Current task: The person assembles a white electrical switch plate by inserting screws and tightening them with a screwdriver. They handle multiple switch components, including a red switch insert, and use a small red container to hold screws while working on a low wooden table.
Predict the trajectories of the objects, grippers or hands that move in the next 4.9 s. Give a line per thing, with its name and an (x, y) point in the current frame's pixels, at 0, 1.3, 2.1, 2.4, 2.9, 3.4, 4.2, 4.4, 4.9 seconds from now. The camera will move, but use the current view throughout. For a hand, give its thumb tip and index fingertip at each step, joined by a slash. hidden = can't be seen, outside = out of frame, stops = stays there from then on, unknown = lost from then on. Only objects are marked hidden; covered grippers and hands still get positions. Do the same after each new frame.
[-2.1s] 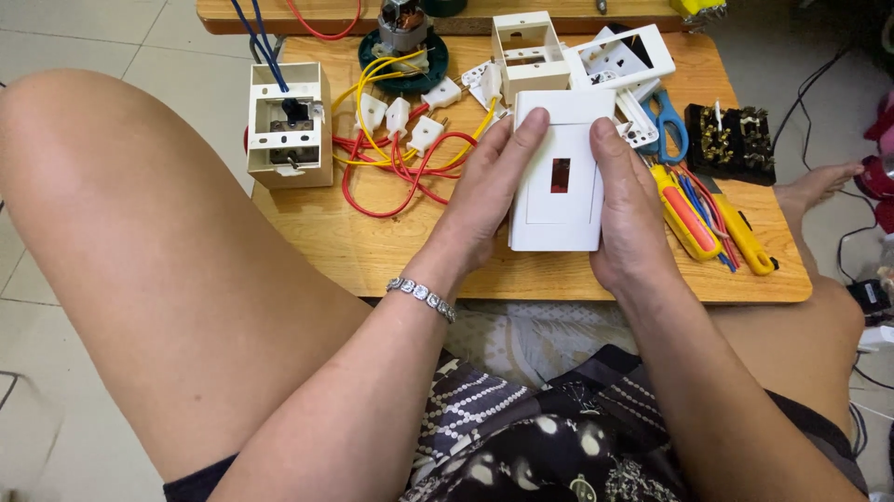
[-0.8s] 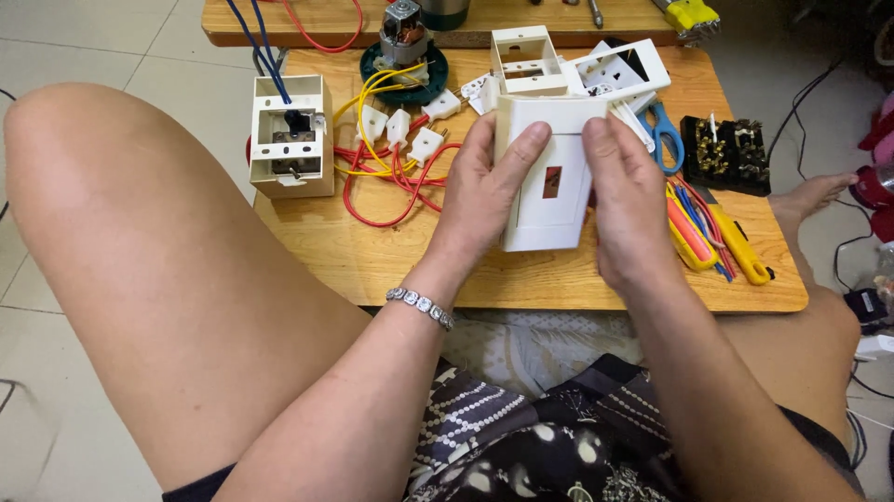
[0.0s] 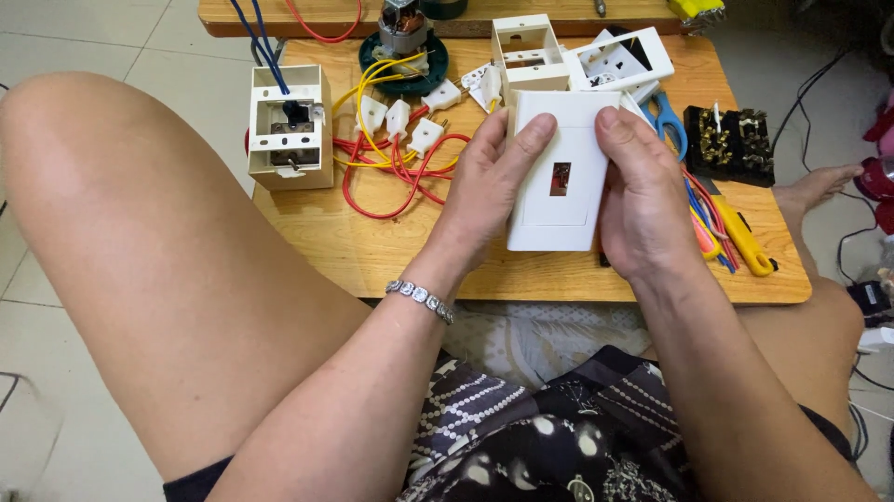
white switch box with cover plate: (559, 172) (558, 97) (557, 94) (555, 103) (539, 96) (530, 91) (514, 114) (496, 146) (342, 221)
left hand: (548, 125)/(542, 112) (539, 122)/(514, 117) (480, 85)/(512, 105) (520, 101)/(525, 105) (544, 122)/(523, 104) (538, 119)/(520, 101) (496, 110)/(483, 95) (475, 97)/(365, 98) (613, 153)/(618, 49)
right hand: (607, 113)/(592, 110) (578, 147)/(567, 139) (605, 128)/(580, 135) (615, 120)/(567, 150) (593, 114)/(569, 141) (551, 125)/(565, 120) (529, 195)/(583, 110) (513, 207)/(563, 120) (399, 272)/(391, 179)

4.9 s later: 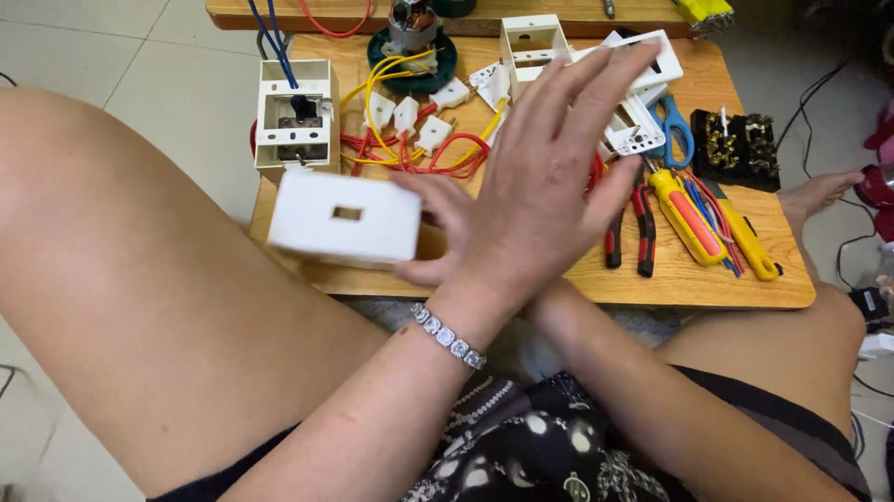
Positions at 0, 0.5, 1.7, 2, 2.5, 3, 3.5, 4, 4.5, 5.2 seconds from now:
white switch box with cover plate: (345, 218) (315, 195) stops
open cream mounting box: (534, 49) (534, 49) (563, 32) (583, 12) (485, 77) (480, 76) (487, 80) (482, 81) (481, 83) (526, 107)
white inner switch plate: hidden hidden (535, 70) (535, 70) (535, 70) (535, 70) (525, 46) (518, 39) (535, 28) (737, 80)
left hand: (629, 159)/(643, 52) (567, 144)/(566, 67) (537, 176)/(534, 144) (534, 169)/(528, 140) (488, 126)/(447, 131) (489, 120)/(449, 129) (492, 125)/(453, 132) (495, 124)/(452, 133) (494, 122)/(453, 131) (517, 155)/(458, 119)
right hand: (401, 271)/(397, 175) (415, 227)/(426, 163) (557, 106)/(577, 60) (563, 95)/(581, 67) (572, 123)/(570, 111) (548, 99)/(568, 91) (550, 105)/(549, 102) (531, 98)/(535, 95) (555, 79)/(555, 74) (638, 138)/(602, 131)

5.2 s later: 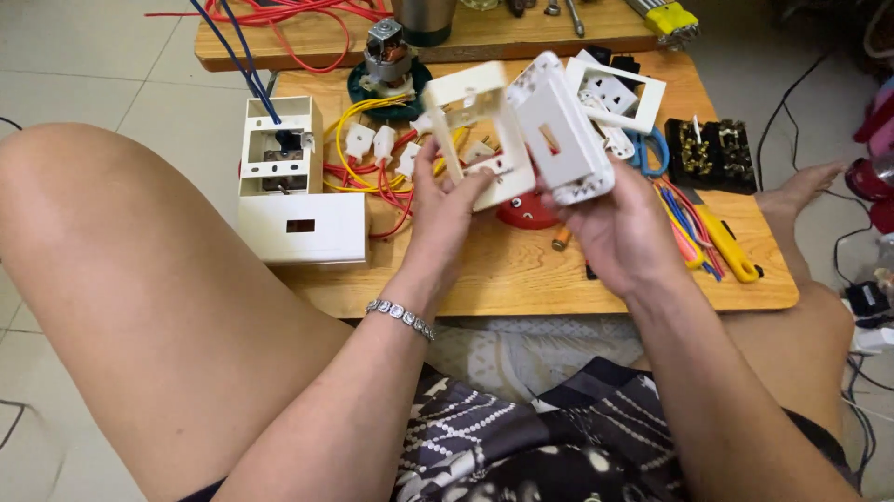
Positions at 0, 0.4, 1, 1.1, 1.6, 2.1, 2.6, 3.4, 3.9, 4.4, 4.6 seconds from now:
open cream mounting box: (478, 132) (472, 153) (473, 142) (471, 145) (468, 146) (472, 150) stops
white inner switch plate: (556, 131) (518, 170) (472, 173) (465, 174) (450, 173) (446, 180) (452, 181) (452, 181) (456, 178) stops
left hand: (488, 173)/(433, 142) (486, 158)/(479, 155) (488, 142)/(495, 139) (497, 152)/(492, 144) (511, 152)/(491, 141) (507, 150)/(500, 151) (507, 153)/(499, 154) (508, 155)/(499, 153) (502, 146)/(497, 158) stops
right hand: (594, 149)/(563, 144) (577, 152)/(548, 151) (542, 162)/(552, 149) (537, 166)/(547, 148) (517, 173)/(560, 150) (510, 184)/(540, 141) (508, 188)/(540, 142) (506, 188)/(540, 143) (534, 171)/(540, 153) stops

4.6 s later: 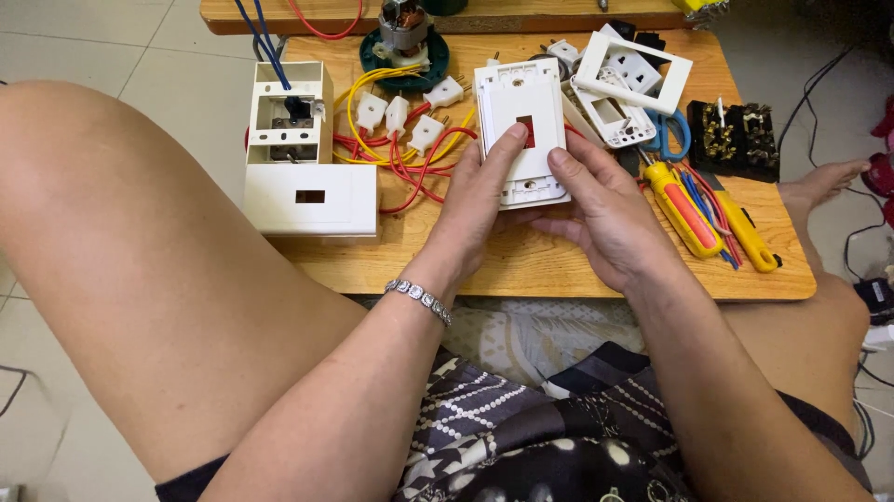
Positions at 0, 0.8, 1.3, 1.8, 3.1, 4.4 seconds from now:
open cream mounting box: (492, 135) (491, 134) (492, 135) (491, 136) (489, 136) (470, 129)
white inner switch plate: (521, 132) (521, 131) (521, 132) (519, 134) (517, 133) (501, 127)
right hand: (556, 152)/(559, 135) (555, 154)/(557, 135) (551, 155)/(553, 133) (554, 155)/(552, 135) (550, 158)/(550, 138) (572, 138)/(571, 128)

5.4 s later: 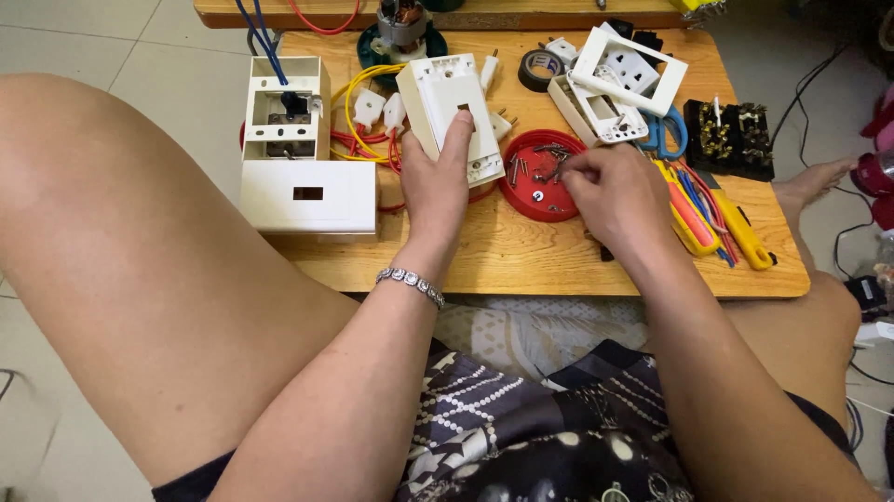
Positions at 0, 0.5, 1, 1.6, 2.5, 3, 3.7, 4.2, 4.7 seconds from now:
open cream mounting box: (422, 119) (419, 124) (422, 121) (420, 122) (431, 116) (477, 111) (497, 110) (506, 109) (514, 111)
white inner switch plate: (458, 120) (457, 124) (459, 122) (459, 124) (471, 121) (517, 122) (528, 133) stops
small metal screw: hidden hidden hidden hidden hidden (537, 78) (553, 95) (561, 110) (556, 116)
left hand: (478, 113)/(436, 126) (474, 115)/(431, 131) (464, 122)/(448, 134) (463, 123)/(447, 138) (485, 118)/(455, 128) (519, 133)/(493, 130) (530, 148)/(490, 138) (532, 155)/(487, 142) (532, 162)/(489, 148)
right hand: (571, 182)/(567, 177) (580, 166)/(558, 158) (601, 173)/(564, 170) (597, 161)/(576, 155) (580, 144)/(587, 149) (556, 83)/(558, 86) (571, 100)/(565, 104) (582, 109)/(561, 136) (573, 115)/(553, 145)

